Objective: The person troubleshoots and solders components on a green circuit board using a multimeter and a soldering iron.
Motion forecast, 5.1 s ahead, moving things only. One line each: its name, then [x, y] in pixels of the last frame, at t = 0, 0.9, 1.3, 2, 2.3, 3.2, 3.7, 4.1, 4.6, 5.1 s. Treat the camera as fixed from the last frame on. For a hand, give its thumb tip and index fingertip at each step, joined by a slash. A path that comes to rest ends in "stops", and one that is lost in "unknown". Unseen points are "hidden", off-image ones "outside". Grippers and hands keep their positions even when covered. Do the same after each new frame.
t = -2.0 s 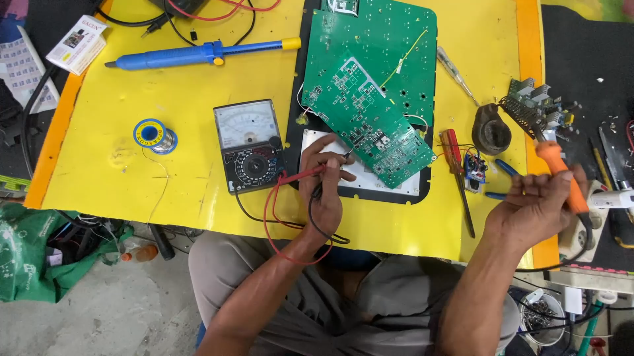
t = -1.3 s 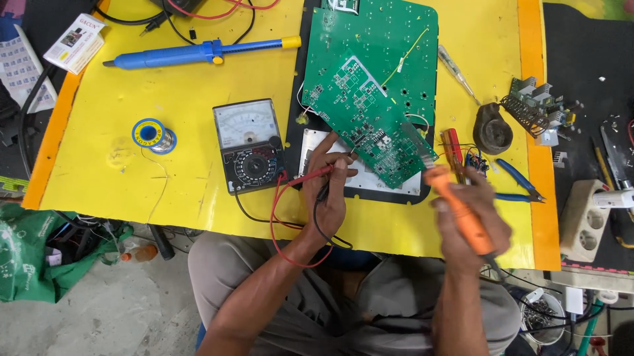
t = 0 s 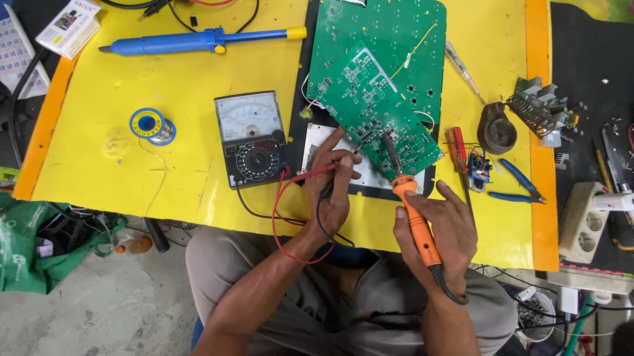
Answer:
orange soldering iron: [407, 193] [416, 188] [421, 191] [426, 194] [447, 176] [460, 141] [421, 194] [416, 197] [412, 196] [406, 197]
left hand: [343, 161]/[354, 163] [341, 159]/[353, 161] [341, 160]/[353, 161] [341, 159]/[352, 159] [342, 159]/[354, 161] [341, 158]/[352, 162] [348, 159]/[356, 148] [355, 160]/[359, 141] stops
right hand: [400, 208]/[406, 197] [415, 204]/[425, 191] [422, 203]/[431, 193] [423, 209]/[432, 202] [433, 195]/[450, 182] [413, 172]/[453, 145] [419, 202]/[426, 200] [412, 205]/[418, 200] [405, 203]/[412, 199] [398, 203]/[403, 201]

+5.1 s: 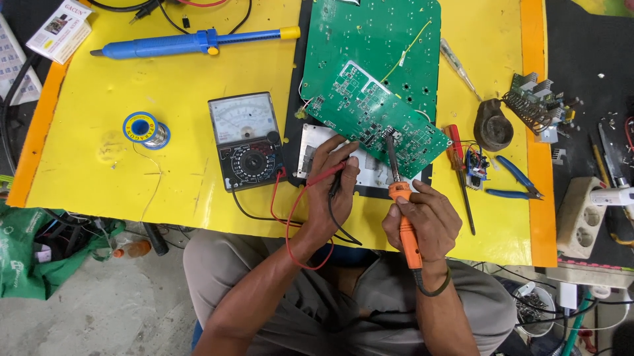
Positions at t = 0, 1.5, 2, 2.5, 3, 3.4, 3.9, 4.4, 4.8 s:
orange soldering iron: [401, 197] [519, 123] [475, 160] [455, 165] [446, 169] stops
right hand: [394, 203]/[399, 201] [530, 142]/[537, 119] [494, 161]/[492, 164] [470, 163]/[475, 165] [451, 171]/[461, 169] stops

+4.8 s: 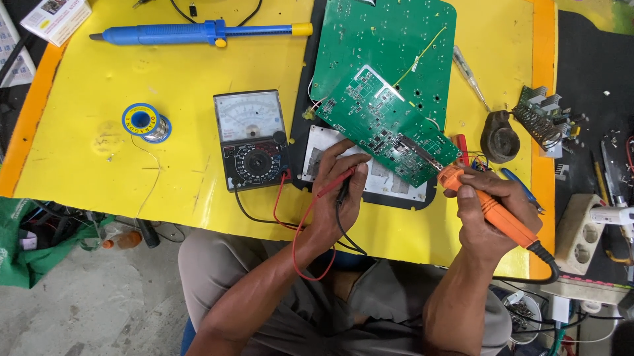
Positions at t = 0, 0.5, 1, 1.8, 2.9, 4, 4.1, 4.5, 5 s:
orange soldering iron: [457, 181] [460, 183] [459, 182] [458, 188] [401, 211] stops
left hand: [361, 170]/[369, 159] [361, 170]/[369, 159] [362, 170]/[369, 160] [359, 172]/[369, 160] [358, 167]/[361, 147] [360, 168]/[363, 147] stops
right hand: [466, 184]/[474, 185] [472, 186]/[479, 186] [471, 185]/[478, 187] [469, 193]/[476, 189] [395, 220]/[394, 215] stops

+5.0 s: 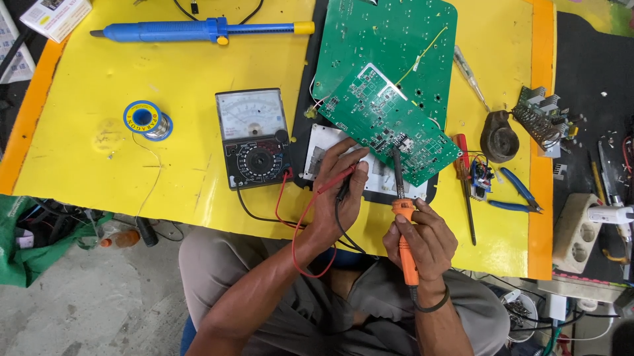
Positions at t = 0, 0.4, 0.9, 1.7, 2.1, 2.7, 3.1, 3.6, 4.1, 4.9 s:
orange soldering iron: [403, 213] [401, 211] [395, 217] [459, 199] [454, 206] [461, 186] [457, 183] [452, 181] [450, 181] [454, 165]
right hand: [396, 221]/[397, 215] [394, 220]/[395, 213] [388, 228]/[389, 221] [470, 213]/[474, 204] [465, 212]/[467, 209] [484, 192]/[482, 187] [480, 188]/[480, 185] [475, 181]/[476, 181] [474, 179]/[477, 179] [469, 166]/[475, 157]

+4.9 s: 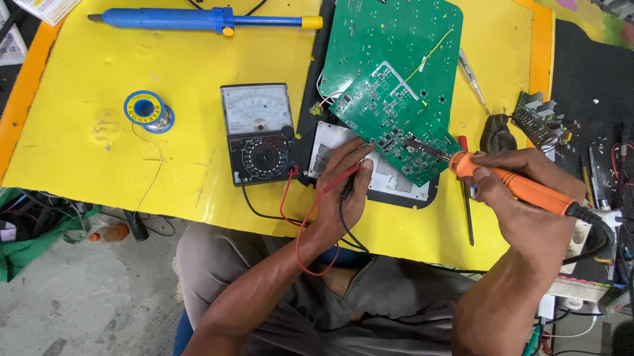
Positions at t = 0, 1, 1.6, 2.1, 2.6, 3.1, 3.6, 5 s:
orange soldering iron: [470, 166] [538, 190] [585, 200] [559, 165] stops
red multimeter probe: [343, 177] [342, 176] [342, 176] [341, 175] [363, 185] [388, 194] [496, 147] [467, 163]
black multimeter probe: [349, 185] [348, 184] [349, 184] [348, 184] [363, 195] [368, 187] [339, 177] [318, 158]
left hand: [368, 165]/[373, 149] [368, 167]/[372, 148] [369, 166]/[375, 150] [369, 165]/[375, 151] [383, 170]/[389, 151] [378, 170]/[386, 152] [355, 159]/[369, 139] [338, 141]/[362, 128]
right hand: [479, 167]/[485, 159] [543, 212]/[540, 204] [605, 214]/[604, 213] [564, 170]/[550, 166] [392, 200]/[400, 185] [383, 211]/[373, 201] [456, 170]/[478, 161] [382, 200]/[439, 174]

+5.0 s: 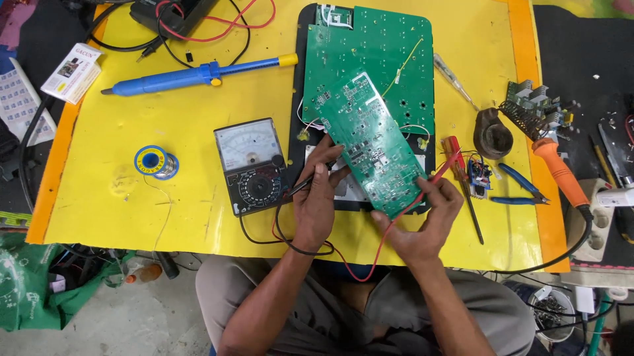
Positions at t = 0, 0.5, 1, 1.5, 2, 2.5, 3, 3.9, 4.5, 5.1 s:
red multimeter probe: [447, 166] [432, 160] [446, 142] [452, 106] [459, 120] [447, 123] [466, 124] [410, 183] [400, 179] [400, 179]
black multimeter probe: [303, 183] [307, 183] [318, 183] [322, 184] [307, 179] [300, 185] [356, 180] stops
left hand: [319, 165]/[340, 150] [322, 167]/[345, 159] [336, 168]/[353, 168] [338, 178]/[345, 171] [316, 165]/[313, 135] [311, 166]/[312, 138] [366, 181]/[367, 164] [376, 172]/[374, 156] stops
right hand: [372, 213]/[423, 181] [406, 192]/[424, 180] [432, 162]/[444, 163] [435, 132]/[443, 131] [438, 133]/[455, 133] [437, 136]/[446, 134] [438, 137]/[458, 135] [405, 181]/[412, 176] [389, 172]/[392, 165] [390, 171]/[391, 163]

